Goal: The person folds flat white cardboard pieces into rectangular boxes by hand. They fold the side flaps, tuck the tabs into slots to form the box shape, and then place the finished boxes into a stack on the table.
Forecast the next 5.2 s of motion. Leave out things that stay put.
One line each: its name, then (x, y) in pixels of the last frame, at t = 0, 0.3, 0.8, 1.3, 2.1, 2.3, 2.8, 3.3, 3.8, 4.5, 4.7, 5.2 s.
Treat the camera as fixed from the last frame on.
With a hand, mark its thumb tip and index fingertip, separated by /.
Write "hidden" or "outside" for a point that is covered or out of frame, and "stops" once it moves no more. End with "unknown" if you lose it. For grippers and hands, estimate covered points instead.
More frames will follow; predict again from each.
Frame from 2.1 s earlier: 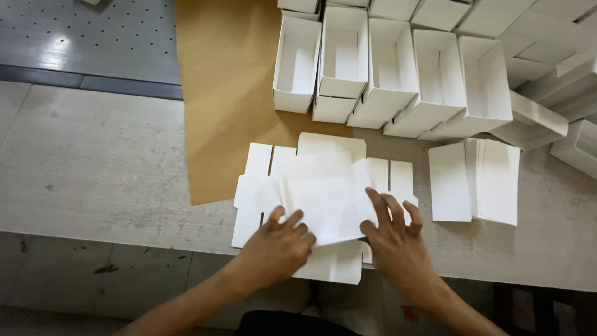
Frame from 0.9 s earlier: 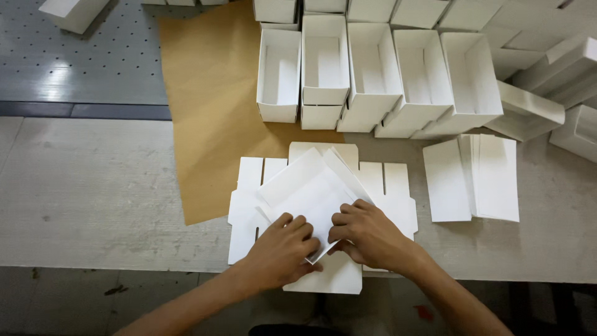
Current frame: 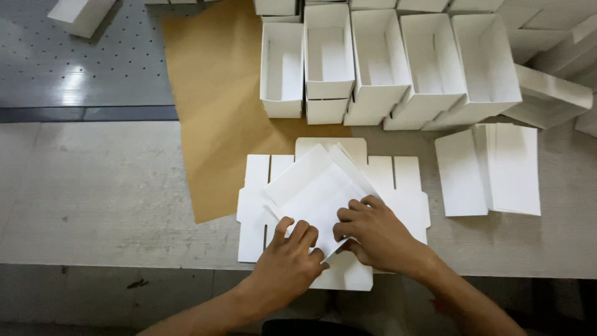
white cardboard box: (319, 198) (318, 200) (329, 213) (327, 199) (326, 214) (325, 221) (323, 227) (325, 228) (326, 225) (327, 224) stops
left hand: (325, 263)/(310, 256) (338, 268)/(317, 252) (300, 242)/(315, 222) (312, 248)/(295, 227) (294, 219)/(281, 225) (296, 225)/(280, 228) (297, 233)/(279, 232) (302, 269)/(286, 231) (302, 267)/(290, 230) (301, 224)/(290, 224) (303, 226)/(308, 220) (303, 261)/(308, 221)
right hand: (344, 245)/(343, 242) (347, 246)/(345, 231) (344, 311)/(339, 282) (326, 253)/(329, 254) (406, 201)/(388, 187) (377, 232)/(356, 203) (366, 244)/(364, 228) (383, 243)/(364, 228) (369, 241)/(365, 222) (354, 216)/(362, 215) (355, 210)/(349, 201) (353, 220)/(344, 212)

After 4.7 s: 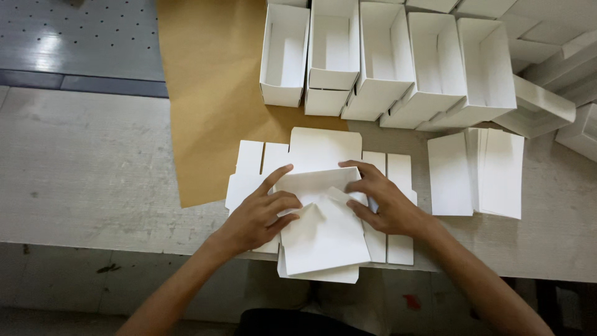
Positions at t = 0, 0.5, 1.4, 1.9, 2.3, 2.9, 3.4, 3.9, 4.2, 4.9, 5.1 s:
white cardboard box: (323, 214) (321, 210) (323, 188) (324, 187) (320, 193) (317, 187) (315, 188) (311, 176) (307, 182) stops
left hand: (297, 215)/(302, 210) (294, 250)/(302, 210) (296, 212)/(299, 208) (291, 197)/(295, 194) (299, 223)/(291, 201) (294, 219)/(283, 203) (298, 217)/(282, 216) (279, 189)/(272, 187) (293, 198)/(291, 197) (295, 199)/(294, 193) (294, 200)/(295, 192)
right hand: (350, 203)/(345, 194) (348, 212)/(339, 204) (350, 199)/(350, 206) (350, 190)/(355, 184) (346, 206)/(354, 190) (346, 204)/(350, 185) (347, 197)/(358, 197) (326, 201)/(343, 198) (321, 223)/(327, 206) (318, 214)/(329, 208) (322, 212)/(330, 203)

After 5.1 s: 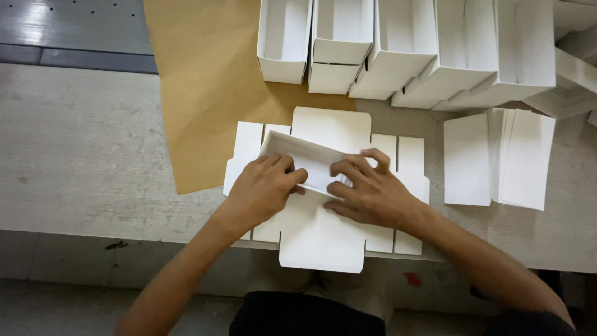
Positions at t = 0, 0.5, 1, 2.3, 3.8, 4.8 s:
white cardboard box: (310, 165) (330, 179) (331, 175) (338, 174) (350, 214) (381, 211)
white rectangular insert card: (466, 161) (466, 161) (466, 161) (466, 161) (466, 161) (463, 207)
left hand: (297, 187)/(298, 179) (308, 233)/(317, 208) (331, 220)/(315, 204) (325, 218)/(310, 219) (316, 189)/(337, 182) (364, 157)/(365, 163)
right hand: (327, 202)/(337, 192) (359, 174)/(370, 167) (331, 207)/(338, 196) (333, 208)/(341, 196) (475, 211)/(456, 181) (491, 276)/(472, 260)

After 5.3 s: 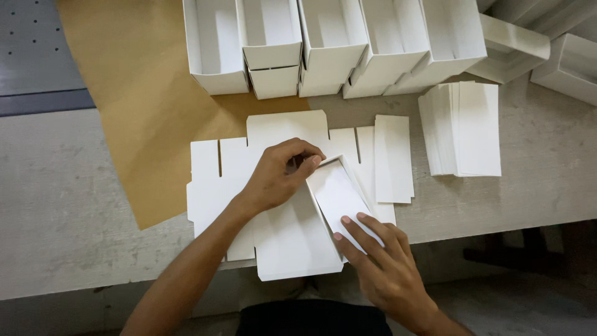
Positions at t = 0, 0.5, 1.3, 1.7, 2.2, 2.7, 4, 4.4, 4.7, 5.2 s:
white cardboard box: (343, 207) (342, 211) (341, 208) (298, 211) (172, 70) (208, 35) stops
white rectangular insert card: (342, 205) (342, 214) (340, 211) (299, 215) (181, 87) (208, 17) hidden hidden hidden hidden
small bunch of white rectangular cards: (394, 160) (394, 160) (394, 160) (394, 160) (394, 160) (394, 160) (394, 160) (409, 153) (410, 148) (405, 147)
left hand: (318, 159)/(322, 162) (325, 173)/(322, 166) (333, 166)/(319, 148) (319, 297)/(310, 245) (192, 143)/(185, 143) (201, 76)/(205, 49) (303, 283)/(304, 237) (302, 281)/(304, 238) (304, 281)/(305, 241) (290, 279)/(304, 245)
right hand: (358, 249)/(337, 238) (324, 264)/(329, 225) (336, 257)/(338, 252) (301, 272)/(309, 264) (315, 241)/(315, 222) (314, 236)/(313, 230) (345, 248)/(346, 199) (398, 190)/(394, 170) (404, 184)/(398, 170) (373, 219)/(389, 195)

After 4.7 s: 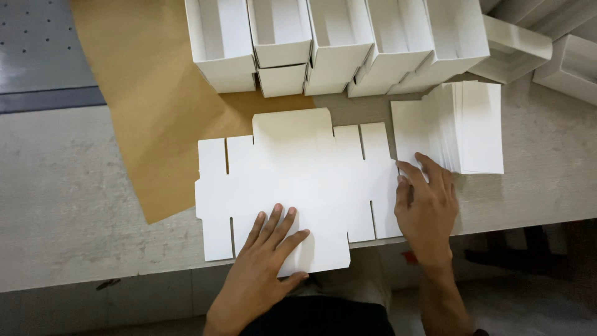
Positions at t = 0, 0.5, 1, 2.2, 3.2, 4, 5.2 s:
flat white slotted box blank: (297, 188) (296, 188) (278, 186) (278, 185) (284, 182) (280, 177) (282, 183)
left hand: (307, 273)/(309, 233) (294, 271)/(307, 238) (284, 270)/(290, 234) (284, 279)/(282, 239) (248, 231)/(243, 215) (254, 206)/(240, 181) (256, 254)/(249, 245)
right hand: (406, 179)/(400, 165) (376, 212)/(392, 189) (357, 222)/(370, 196) (308, 259)/(307, 207) (325, 215)/(310, 202) (268, 213)/(289, 170) (332, 236)/(324, 225)

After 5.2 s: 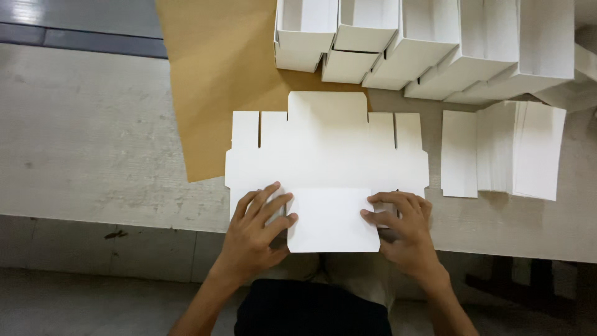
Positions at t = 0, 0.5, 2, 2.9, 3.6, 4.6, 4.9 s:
flat white slotted box blank: (327, 170) (327, 167) (327, 166) (334, 209) (344, 183) (335, 169) (337, 169)
left hand: (294, 233)/(290, 222) (308, 206)/(286, 191) (310, 212)/(320, 191) (318, 237)/(315, 248) (235, 196)/(278, 155) (312, 204)/(312, 156) (312, 205)/(315, 172)
right hand: (367, 231)/(364, 219) (350, 207)/(372, 191) (336, 217)/(340, 191) (450, 188)/(466, 181) (360, 288)/(362, 248) (321, 222)/(328, 161) (354, 222)/(372, 161)

